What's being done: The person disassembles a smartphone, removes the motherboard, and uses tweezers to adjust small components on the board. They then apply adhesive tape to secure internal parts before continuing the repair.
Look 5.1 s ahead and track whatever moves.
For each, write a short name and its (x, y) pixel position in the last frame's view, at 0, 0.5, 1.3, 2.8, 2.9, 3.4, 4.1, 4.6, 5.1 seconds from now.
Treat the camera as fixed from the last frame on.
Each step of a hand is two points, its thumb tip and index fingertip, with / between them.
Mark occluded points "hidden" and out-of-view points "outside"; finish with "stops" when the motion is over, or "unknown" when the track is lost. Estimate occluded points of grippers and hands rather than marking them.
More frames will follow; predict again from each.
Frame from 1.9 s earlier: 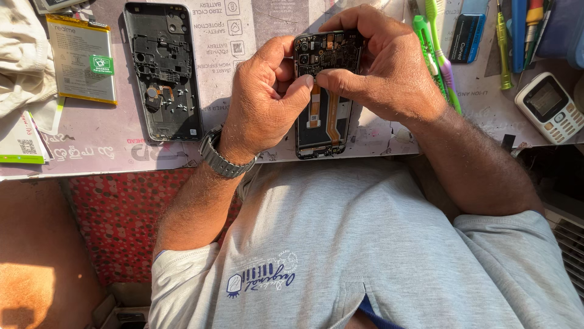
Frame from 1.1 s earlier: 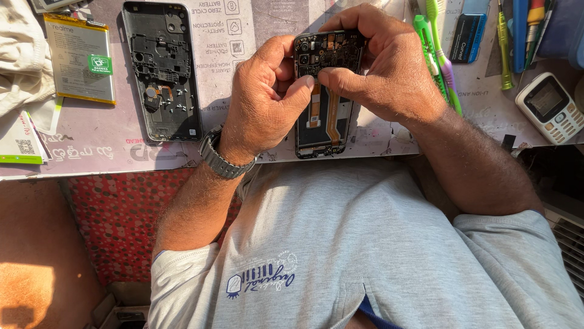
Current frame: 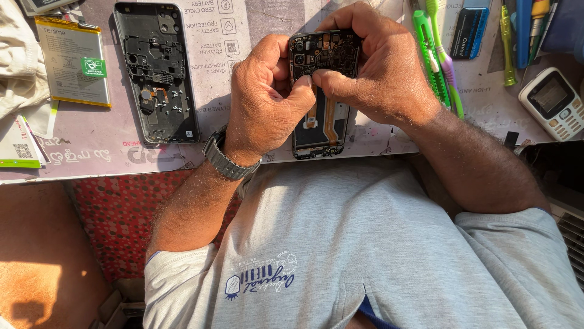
opened smartphone with exposed motherboard and orange flex cables: (322, 95) (321, 96) (321, 97) (318, 100) (318, 100) (318, 99) (319, 98) (322, 94) (322, 82)
left hand: (311, 77)/(307, 54) (307, 76)/(309, 49) (309, 77)/(305, 47) (320, 80)/(307, 53) (319, 80)/(306, 53) (319, 78)/(307, 51) (309, 78)/(305, 46) (313, 75)/(307, 36) (316, 76)/(299, 24)
right hand: (318, 79)/(321, 32) (320, 72)/(318, 36) (339, 81)/(324, 31) (328, 83)/(315, 38) (325, 82)/(317, 42) (326, 80)/(313, 35) (324, 82)/(315, 40) (327, 89)/(322, 18) (326, 94)/(341, 6)

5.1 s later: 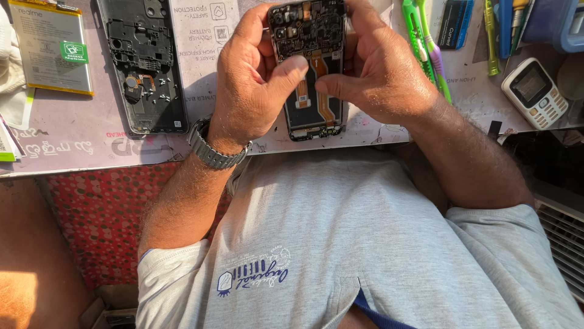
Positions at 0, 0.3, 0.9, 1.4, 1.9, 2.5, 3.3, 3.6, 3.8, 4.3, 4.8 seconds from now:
opened smartphone with exposed motherboard and orange flex cables: (311, 71) (315, 61) (314, 67) (314, 62) (315, 66) (317, 68) (314, 70) (312, 77) (314, 75) (311, 80) (306, 95)
left hand: (306, 66)/(287, 11) (311, 81)/outside (304, 55)/(296, 35) (312, 72)/(297, 25) (307, 51)/(291, 39) (306, 58)/(293, 43) (310, 56)/(296, 9) (323, 48)/(307, 2) (322, 47)/(308, 19) (327, 47)/(314, 8) (321, 59)/(319, 21)
right hand: (316, 84)/outside (319, 73)/outside (321, 81)/(321, 13) (321, 74)/(322, 12) (322, 75)/(323, 16) (327, 53)/(320, 29) (353, 54)/(328, 38) (347, 67)/(328, 47) (347, 68)/(334, 39) (358, 49)/(338, 36) (355, 42)/(337, 39)

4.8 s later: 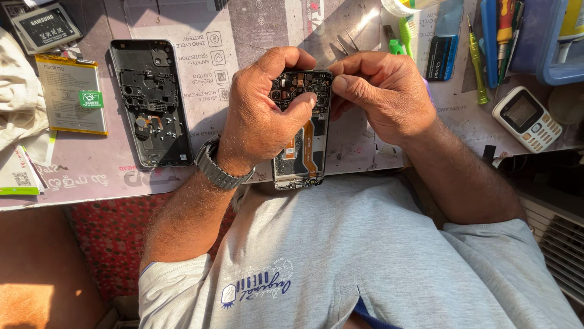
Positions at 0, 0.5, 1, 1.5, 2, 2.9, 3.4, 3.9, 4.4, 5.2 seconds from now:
opened smartphone with exposed motherboard and orange flex cables: (300, 129) (300, 130) (300, 131) (300, 132) (301, 132) (299, 135) (299, 133) (317, 134) (314, 128) (312, 123)
metal tweezers: (353, 50) (353, 50) (353, 50) (353, 50) (353, 50) (353, 50) (353, 50) (371, 71) (379, 100) (413, 105)
left hand: (314, 97)/(310, 64) (313, 98)/(312, 67) (313, 102)/(311, 69) (314, 105)/(313, 72) (316, 103)/(316, 73) (315, 112)/(302, 55) (309, 105)/(311, 76) (324, 101)/(318, 79) (321, 95)/(320, 75) (321, 98)/(313, 73)
right hand: (344, 81)/(329, 76) (341, 85)/(328, 79) (339, 91)/(328, 84) (338, 94)/(329, 86) (340, 94)/(332, 85) (344, 102)/(334, 92) (340, 98)/(330, 85) (377, 99)/(386, 70) (393, 111)/(372, 104) (396, 101)/(411, 87)

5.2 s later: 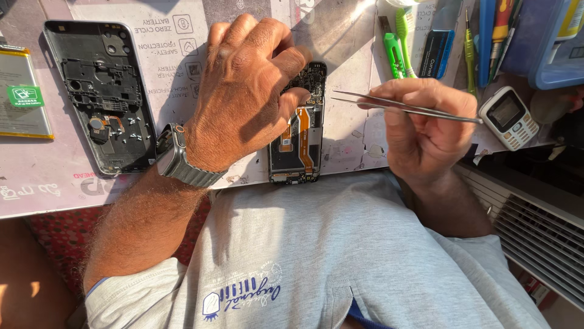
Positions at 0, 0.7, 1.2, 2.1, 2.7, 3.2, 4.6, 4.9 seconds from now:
metal tweezers: (408, 107) (380, 117) (378, 114) (375, 114) (377, 114) (381, 114) (391, 104) (406, 110)
left hand: (308, 95)/(299, 66) (305, 94)/(299, 66) (307, 96)/(299, 69) (309, 95)/(307, 67) (299, 88)/(316, 75) (299, 92)/(313, 75) (300, 86)/(312, 67) (300, 83)/(309, 72)
right hand: (394, 106)/(411, 92) (367, 117)/(386, 107) (365, 115)/(387, 103) (364, 113)/(385, 103) (365, 113)/(385, 100) (371, 117)/(393, 103) (396, 97)/(378, 93) (411, 108)/(387, 106)

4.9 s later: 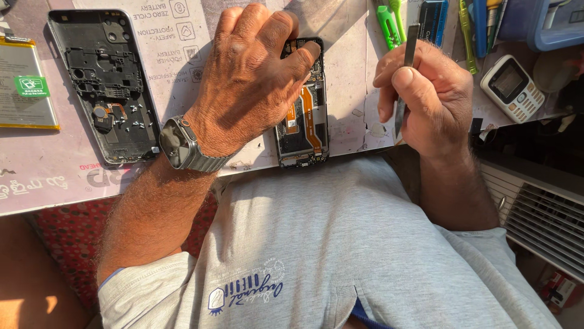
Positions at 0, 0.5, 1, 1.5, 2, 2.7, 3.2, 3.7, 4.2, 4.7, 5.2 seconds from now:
opened smartphone with exposed motherboard and orange flex cables: (300, 103) (303, 103) (303, 104) (305, 109) (309, 113) (305, 104) (270, 102) (373, 159) (299, 126) (277, 96) (301, 91)
metal tweezers: (404, 82) (378, 65) (371, 66) (369, 65) (370, 70) (355, 85) (416, 112) (397, 109) (379, 106) (416, 95) (388, 116)
left hand: (299, 66)/(307, 54) (302, 73)/(311, 56) (301, 73)/(310, 52) (291, 126)/(293, 39) (302, 142)/(232, 57) (291, 76)/(283, 75) (235, 96)/(235, 62) (196, 168)/(299, 140) (259, 115)/(318, 104) (257, 98)/(293, 47) (284, 94)/(298, 48)
right hand: (409, 78)/(386, 81) (364, 65)/(372, 55) (351, 57)/(356, 42) (331, 63)/(344, 46) (308, 99)/(337, 11) (319, 77)/(339, 42) (366, 93)/(376, 64) (421, 124)/(414, 85) (380, 59)/(397, 47) (415, 89)/(411, 74) (357, 127)/(369, 113)

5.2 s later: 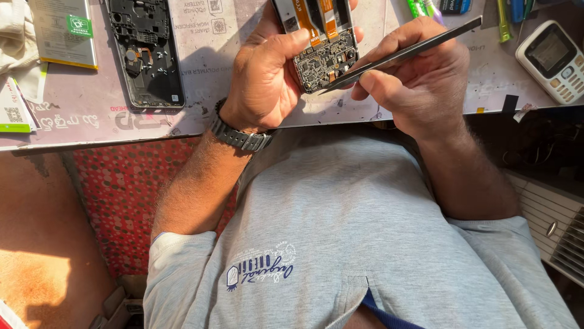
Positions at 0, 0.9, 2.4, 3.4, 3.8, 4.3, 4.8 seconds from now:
opened smartphone with exposed motherboard and orange flex cables: (316, 29) (329, 31) (330, 32) (329, 31) (328, 27) stops
left hand: (300, 31)/outside (314, 40)/(323, 1) (310, 67)/(324, 1) (311, 82)/outside (314, 83)/outside (314, 71)/outside (316, 69)/outside
right hand: (371, 74)/(383, 57) (370, 64)/(381, 58) stops

